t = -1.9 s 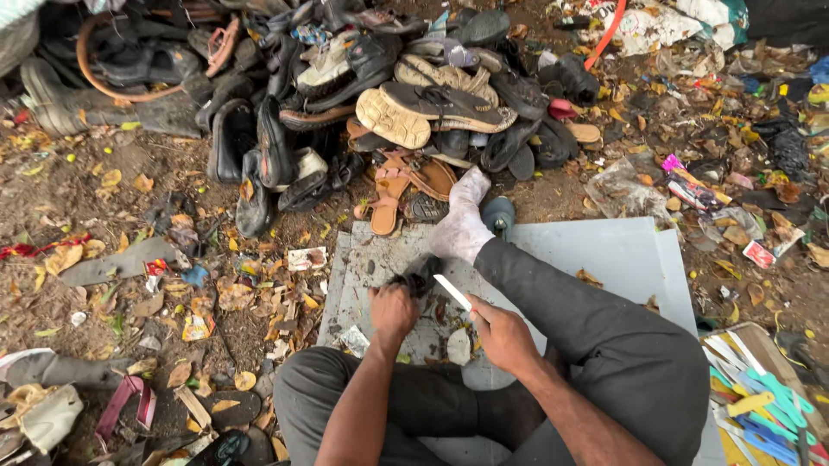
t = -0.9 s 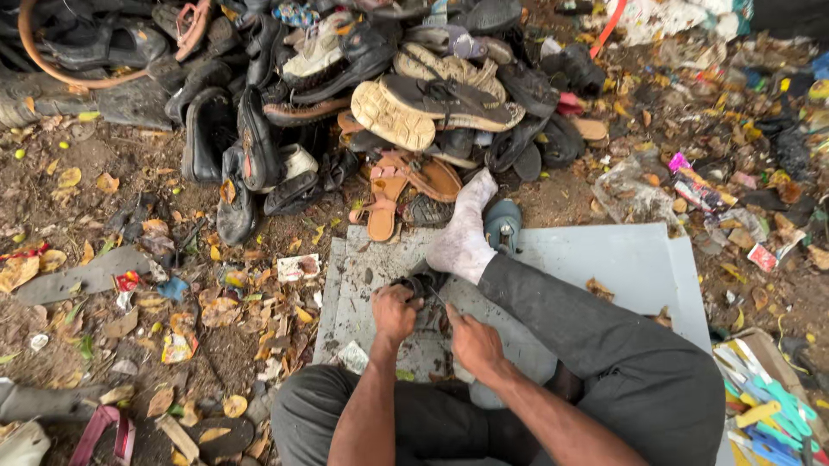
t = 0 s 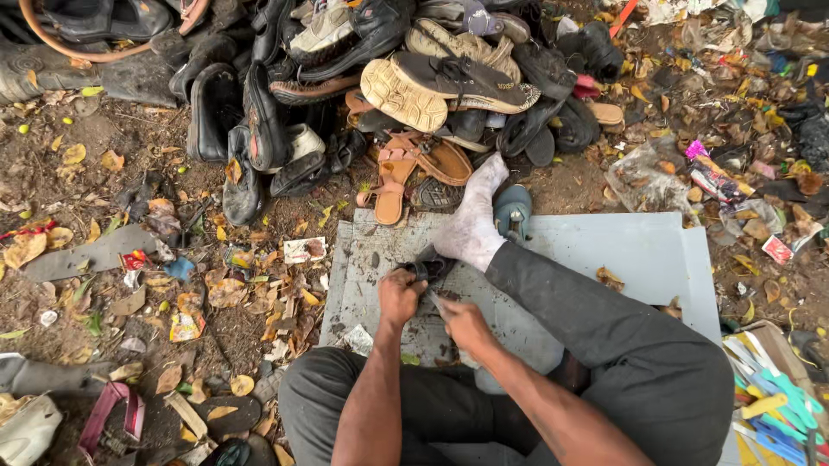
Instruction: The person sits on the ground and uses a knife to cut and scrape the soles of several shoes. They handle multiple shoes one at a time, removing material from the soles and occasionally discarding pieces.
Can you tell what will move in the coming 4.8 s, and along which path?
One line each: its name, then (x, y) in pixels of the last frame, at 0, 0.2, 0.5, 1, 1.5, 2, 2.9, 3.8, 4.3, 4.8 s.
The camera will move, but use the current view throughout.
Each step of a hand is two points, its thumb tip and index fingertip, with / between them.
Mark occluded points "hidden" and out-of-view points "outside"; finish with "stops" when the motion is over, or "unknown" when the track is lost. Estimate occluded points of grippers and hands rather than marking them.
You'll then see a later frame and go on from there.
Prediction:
knife with red handle: (438, 303) (439, 310) (431, 313) (455, 345) (458, 339) (462, 334) (459, 299) (456, 285) (452, 289) (453, 304)
small black shoe: (426, 269) (426, 273) (427, 276) (452, 298) (465, 299) (467, 294) (419, 283) (432, 291) stops
left hand: (424, 287)/(415, 286) (424, 286)/(413, 288) (425, 291)/(416, 294) (448, 287)/(438, 298) (454, 286)/(449, 291) (458, 310)/(457, 307) (456, 274)/(449, 272) (440, 273)/(434, 269) (429, 270)/(429, 271) (426, 270)/(427, 271)
right hand: (442, 313)/(437, 309) (439, 313)/(435, 303) (440, 338)/(434, 325) (459, 354)/(457, 332) (465, 349)/(461, 338) (463, 346)/(460, 338) (469, 323)/(464, 311) (464, 292)/(462, 291) (458, 293)/(456, 292) (457, 300)/(457, 305)

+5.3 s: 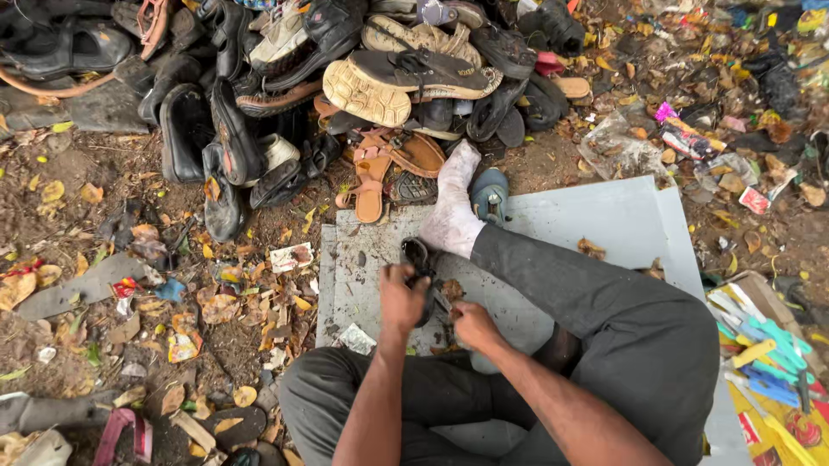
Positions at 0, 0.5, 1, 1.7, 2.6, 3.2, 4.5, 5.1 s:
knife with red handle: (443, 303) (439, 294) (446, 314) (449, 336) (422, 281) (426, 293) (432, 308) (428, 296)
black shoe upper: hidden hidden hidden hidden (390, 278) (384, 290) (367, 286) hidden
left hand: (423, 282)/(412, 273) (427, 292)/(417, 281) (430, 287)/(422, 290) (429, 284)/(422, 285) (410, 298)/(394, 297) (409, 309)/(396, 306) (366, 314)/(358, 303) (360, 328)/(359, 324)
right hand: (456, 315)/(451, 313) (454, 306)/(447, 300) (455, 327)/(452, 323) (447, 341)/(444, 335) (435, 303)/(427, 287) (444, 314)/(434, 303) (452, 319)/(441, 304) (445, 311)/(436, 295)

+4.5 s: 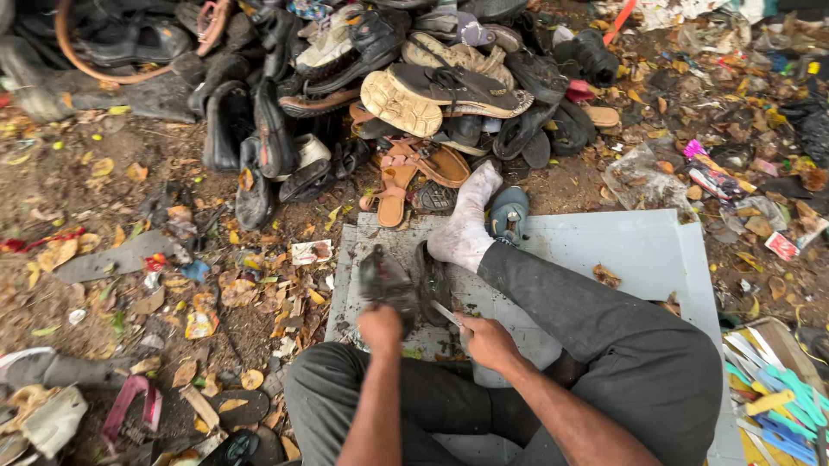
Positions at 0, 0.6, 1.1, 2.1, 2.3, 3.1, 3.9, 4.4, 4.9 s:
knife with red handle: (447, 313) (444, 301) (450, 285) (432, 285) (440, 279) (450, 277) (465, 270) (478, 258) (465, 266)
small black shoe: (431, 282) (431, 282) (270, 258) hidden hidden hidden hidden hidden hidden
brown leather sandal: (439, 163) (439, 163) (439, 163) (456, 134) (414, 159) (421, 291) (430, 289) (450, 290) (451, 289)
left hand: (382, 311)/(375, 300) (374, 325)/(373, 322) (317, 304)/(310, 300) (450, 161)/(449, 154) (406, 186)/(398, 181) (437, 306)/(443, 307) (450, 296)/(454, 297) (480, 310)/(454, 266) (454, 300)/(440, 272)
right hand: (465, 326)/(456, 311) (459, 318)/(452, 301) (463, 304)/(462, 286) (450, 302)/(444, 285) (454, 295)/(452, 285) (447, 307)/(454, 281) (467, 293)/(471, 275) (480, 286)/(476, 290) (473, 292)/(461, 287)

